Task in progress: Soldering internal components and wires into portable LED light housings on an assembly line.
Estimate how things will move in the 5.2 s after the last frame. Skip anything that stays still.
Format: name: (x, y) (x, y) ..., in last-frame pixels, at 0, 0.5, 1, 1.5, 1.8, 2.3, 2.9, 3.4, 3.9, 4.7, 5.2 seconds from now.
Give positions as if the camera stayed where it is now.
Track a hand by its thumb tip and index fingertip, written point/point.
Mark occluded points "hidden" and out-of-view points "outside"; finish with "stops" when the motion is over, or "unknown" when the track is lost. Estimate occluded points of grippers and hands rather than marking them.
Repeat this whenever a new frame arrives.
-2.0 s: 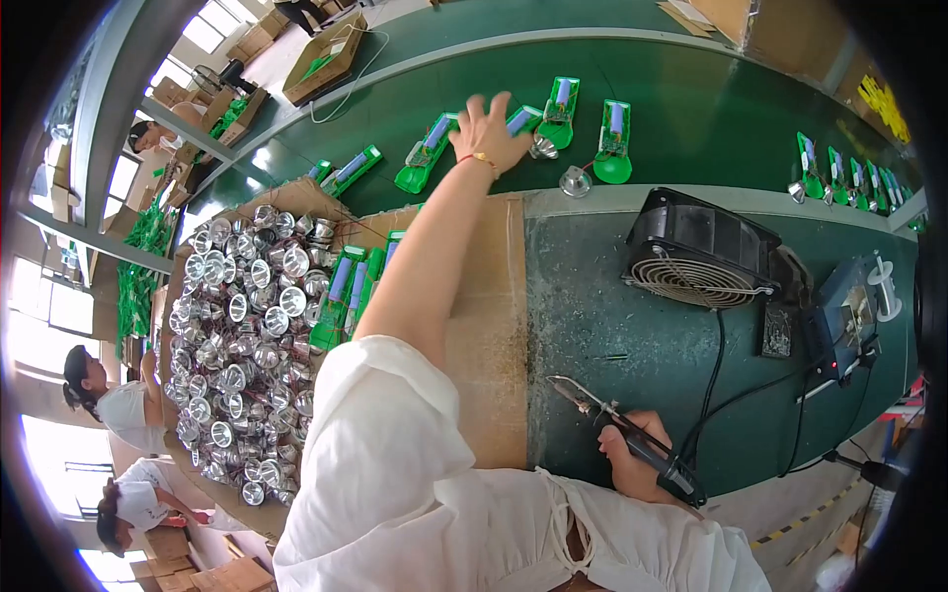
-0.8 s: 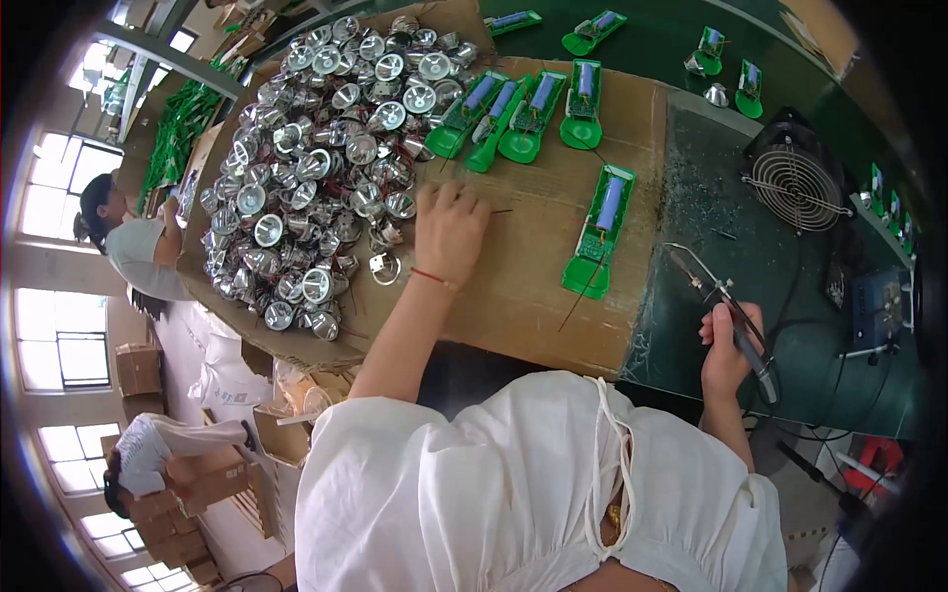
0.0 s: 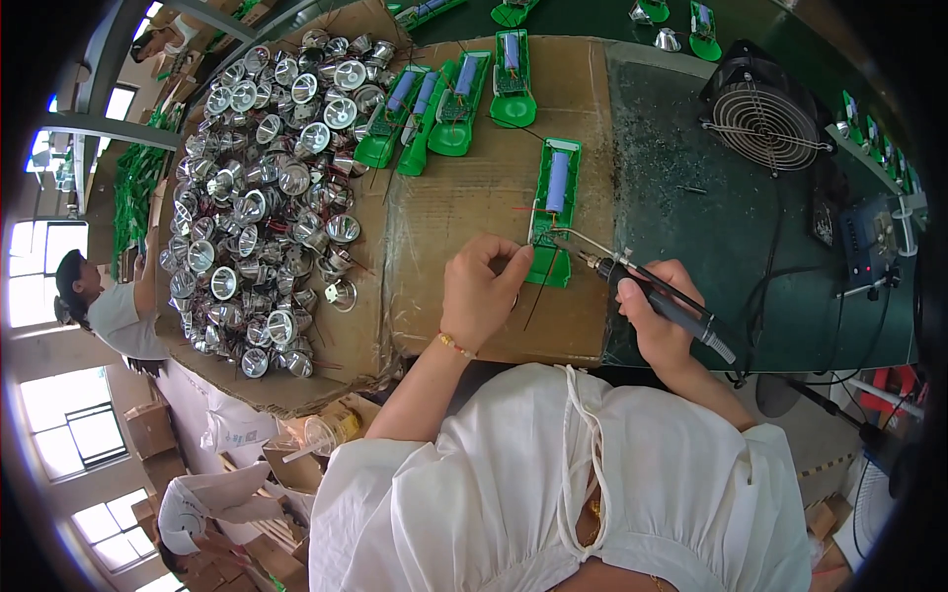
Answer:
soldering iron: (659, 296) (661, 293) (676, 310) (677, 306) (670, 309) (671, 306) (667, 305) (677, 299) (697, 290) (699, 271) (708, 266)
green light housing with battery: (554, 210) (554, 210) (554, 210) (554, 210) (554, 210) (554, 210) (554, 210) (554, 210) (626, 70) (671, 17) (671, 17)
green light housing with battery: (514, 9) (514, 9) (514, 9) (514, 9) (514, 9) (514, 9) (514, 9) (514, 9) (514, 9) (586, 100) (555, 208)
silver LED reflector with wires: hidden hidden hidden hidden hidden hidden hidden hidden (600, 144) (661, 52) (661, 52)
left hand: (525, 249)/(516, 257) (525, 249)/(518, 259) (521, 259)/(513, 263) (530, 245)/(522, 250) (537, 253)/(529, 256) (540, 253)/(532, 258) (544, 252)/(532, 257) (540, 251)/(529, 256) (598, 107)/(591, 110) (580, 161)/(577, 98) (356, 202)/(320, 192)
right hand: (625, 282)/(637, 278) (629, 276)/(637, 273) (629, 288)/(639, 287) (633, 288)/(644, 284) (632, 291)/(642, 288) (635, 290)/(647, 288) (636, 290)/(648, 289) (653, 283)/(664, 280) (667, 269)/(677, 270) (673, 254)/(680, 257) (689, 245)/(693, 249)

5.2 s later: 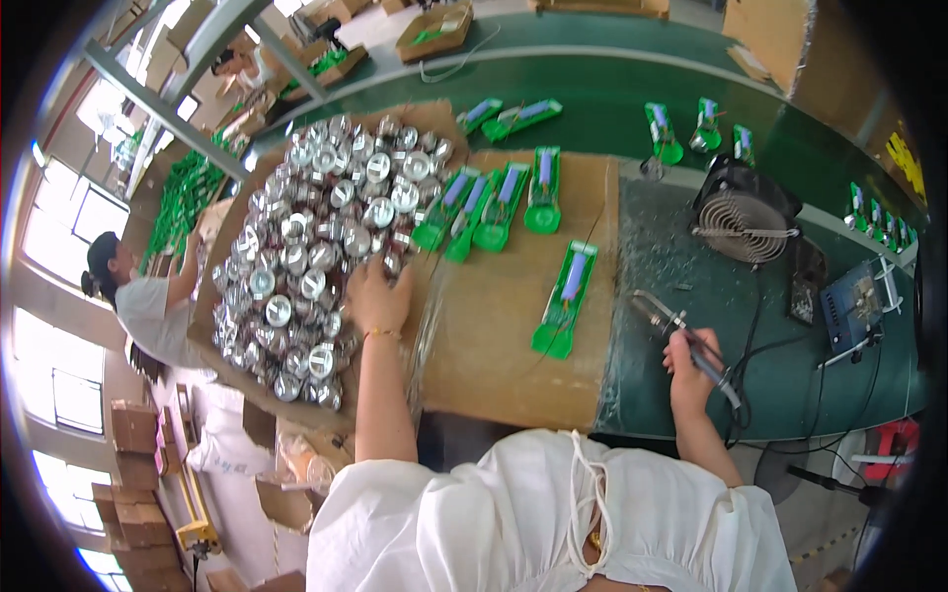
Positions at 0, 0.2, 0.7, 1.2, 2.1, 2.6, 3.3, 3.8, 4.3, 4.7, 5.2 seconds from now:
soldering iron: (693, 348) (703, 348) (702, 354) (700, 361) (649, 370) (654, 366) (655, 369) (659, 374) (652, 373) (660, 374) (685, 366)
silver LED reflector with wires: hidden hidden (442, 357) (440, 370) hidden hidden hidden hidden hidden hidden (626, 148)
left hand: (407, 271)/(378, 255) (448, 300)/(436, 273) (423, 334)/(411, 348) (438, 346)/(433, 343) (545, 324)/(539, 328) (545, 322)/(539, 329) (544, 322)/(538, 328) (544, 321)/(541, 320) (548, 331)/(545, 327) (547, 332)/(545, 329) (533, 322)/(529, 322)
right hand: (677, 330)/(681, 334) (686, 328)/(690, 331) (686, 335)/(689, 336) (683, 344)/(687, 344) (623, 354)/(632, 351) (628, 349)/(635, 348) (634, 352)/(642, 353) (633, 359)/(641, 358) (625, 357)/(634, 356) (636, 356)/(646, 356) (664, 350)/(672, 352)

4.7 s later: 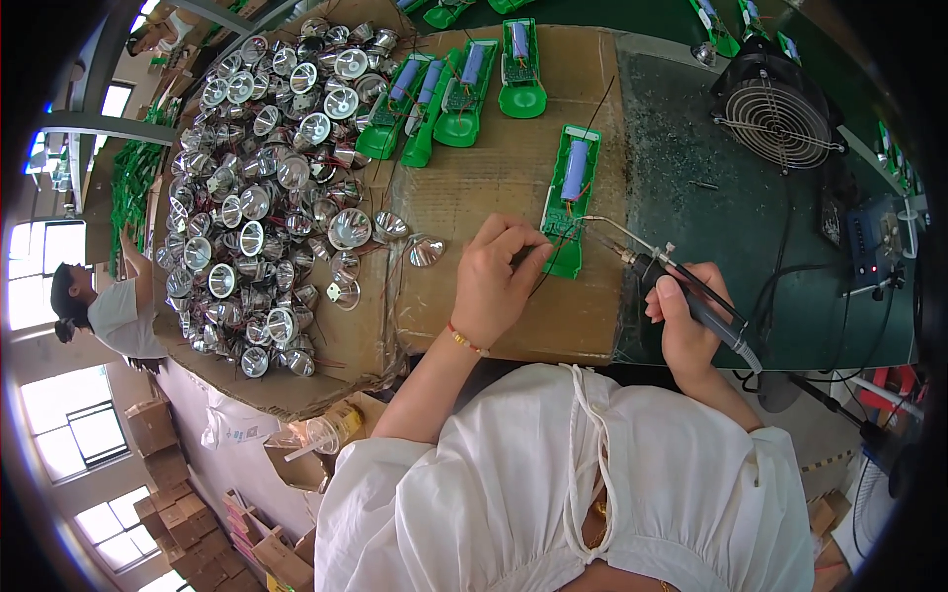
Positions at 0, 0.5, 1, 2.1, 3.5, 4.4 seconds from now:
soldering iron: (689, 300) (714, 288) (716, 289) (721, 280) (681, 279) (715, 258)
left hand: (542, 248)/(539, 244) (524, 237)/(518, 237) outside (428, 235)/(399, 261) (543, 212)/(533, 216) (569, 198)/(561, 203)
right hand: (659, 277)/(670, 275) (690, 268)/(697, 268) (681, 263)/(691, 263) (698, 253)/(701, 254) (645, 258)/(658, 255) (696, 237)/(696, 240)

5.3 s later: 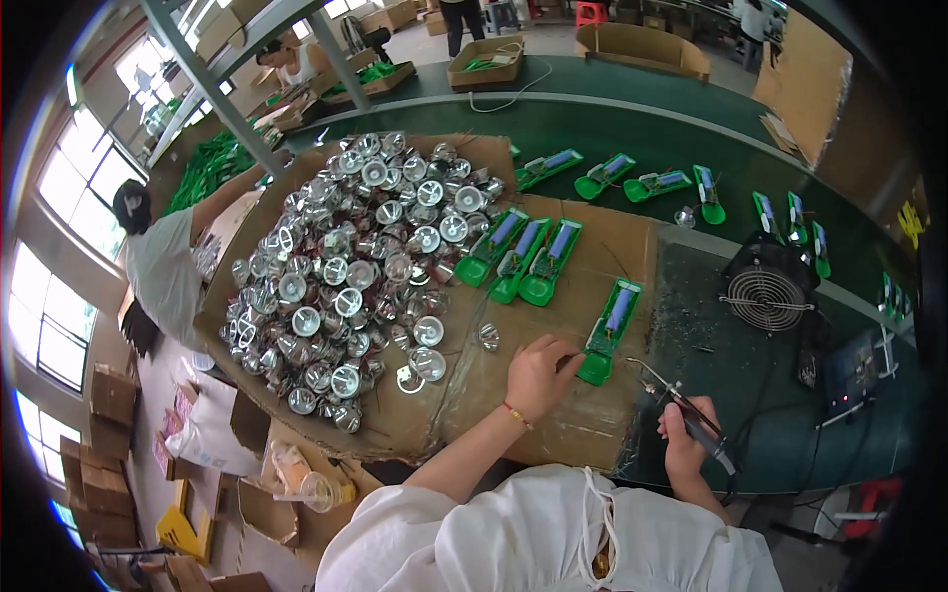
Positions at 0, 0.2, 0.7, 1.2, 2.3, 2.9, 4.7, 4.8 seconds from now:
soldering iron: (692, 419) (692, 422) (688, 425) (674, 410) (710, 407) (702, 413) (723, 399) (722, 399)
green light housing with battery: (610, 330) (616, 327) (612, 328) (612, 328) (612, 324) (675, 152) (705, 187) (705, 187)
silver LED reflector with wires: hidden hidden hidden hidden (583, 380) hidden (677, 186) (677, 186)
silver LED reflector with wires: (487, 336) (487, 336) (487, 336) (487, 336) (487, 336) hidden (504, 373) (502, 377)
left hand: (583, 359)/(576, 356) (589, 360)/(584, 349) (581, 356)/(574, 352) (584, 351)/(576, 354) (575, 356)/(567, 359) (644, 152)/(641, 154) (507, 342)/(501, 344) (507, 347)/(502, 349)
right hand: (669, 403)/(678, 404) (668, 404)/(676, 407) (663, 404)/(671, 405) (649, 390)/(658, 392) (695, 392)/(701, 393) (681, 397)/(694, 396) (707, 376)/(709, 379) (706, 376)/(708, 379)

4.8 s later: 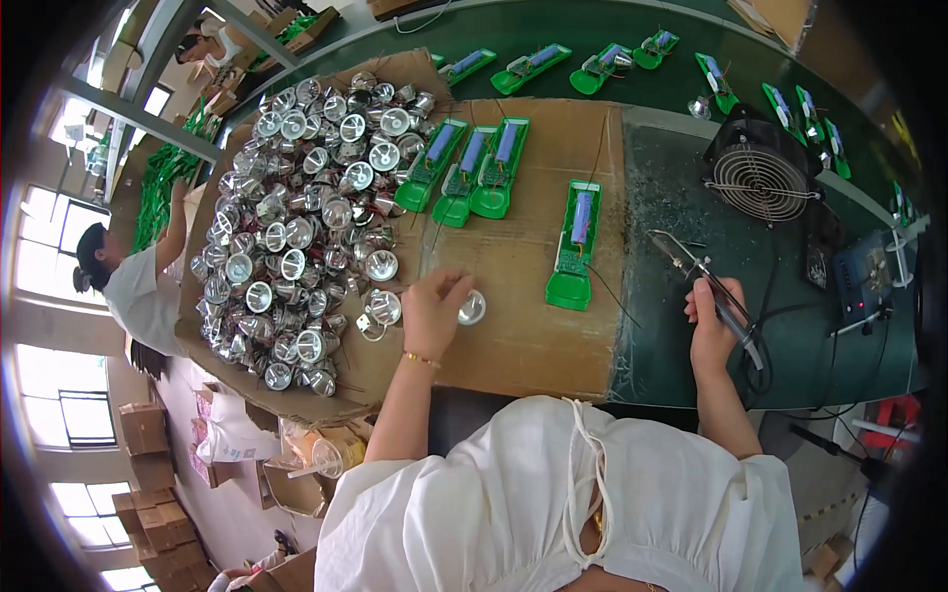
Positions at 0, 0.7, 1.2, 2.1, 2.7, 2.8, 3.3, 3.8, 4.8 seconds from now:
soldering iron: (723, 303) (670, 326) (677, 325) (680, 335) (679, 335) (684, 335) (703, 336) (708, 333) (709, 321)
green light housing with battery: (575, 244) (575, 244) (575, 244) (575, 244) (575, 244) (575, 244) (575, 244) (599, 99) (635, 53)
green light housing with battery: (600, 68) (600, 68) (600, 68) (600, 68) (600, 68) (600, 68) (600, 68) (600, 68) (617, 156)
silver LED reflector with wires: (470, 306) hidden hidden (548, 321) (552, 321) (553, 322) (547, 320) (583, 151) (632, 76)
left hand: (468, 273)/(466, 275) (557, 274)/(547, 279) (559, 272)/(548, 277) (565, 282)/(559, 278) (561, 270)/(554, 273) (564, 270)/(555, 274) (556, 266)/(552, 268) (570, 120)/(564, 125) (588, 182)/(575, 189)
right hand: (700, 278)/(704, 281) (636, 308)/(650, 308) (646, 303)/(654, 303) (646, 316)/(657, 315) (654, 311)/(661, 310) (660, 312)/(667, 311) (675, 310)/(684, 311) (675, 307)/(683, 308) (682, 300)/(690, 300)

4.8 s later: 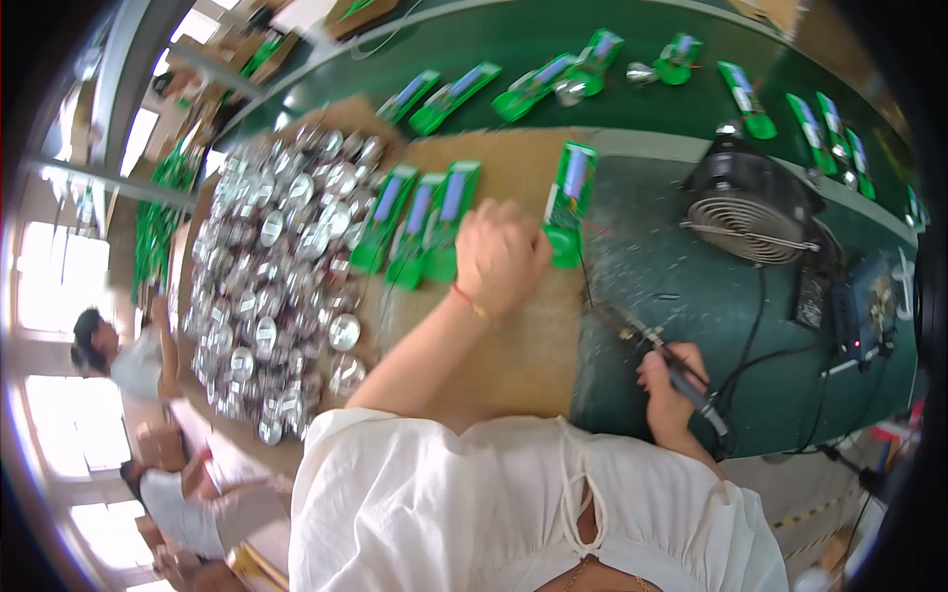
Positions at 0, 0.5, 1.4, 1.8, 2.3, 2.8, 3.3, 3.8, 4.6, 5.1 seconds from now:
soldering iron: (677, 376) (685, 365) (632, 409) (648, 412) (645, 416) (649, 417) (645, 417) (639, 403) (654, 402) (676, 378)
green light housing with battery: (569, 204) (537, 318) (537, 318) (537, 318) (537, 318) (537, 318) (537, 318) (537, 318) (532, 319) (535, 163)
silver LED reflector with wires: (347, 373) (397, 389) (509, 415) (509, 414) (510, 415) (511, 413) (516, 409) (507, 409) (502, 408) (503, 240)
left hand: (539, 235)/(525, 244) (370, 348)/(365, 346) (527, 361)/(518, 365) (524, 359)/(516, 365) (526, 357)/(515, 362) (525, 354)/(513, 363) (511, 409)/(510, 384) (523, 362)/(516, 368) (520, 360)/(511, 368) (500, 190)/(496, 198)
right hand: (648, 354)/(657, 352) (665, 342)/(669, 340) (602, 397)/(618, 393) (620, 394)/(631, 390) (612, 397)/(624, 393) (623, 396)/(631, 390) (619, 402)/(629, 394) (607, 385)/(617, 382) (624, 379)/(634, 376) (643, 353)/(654, 354)

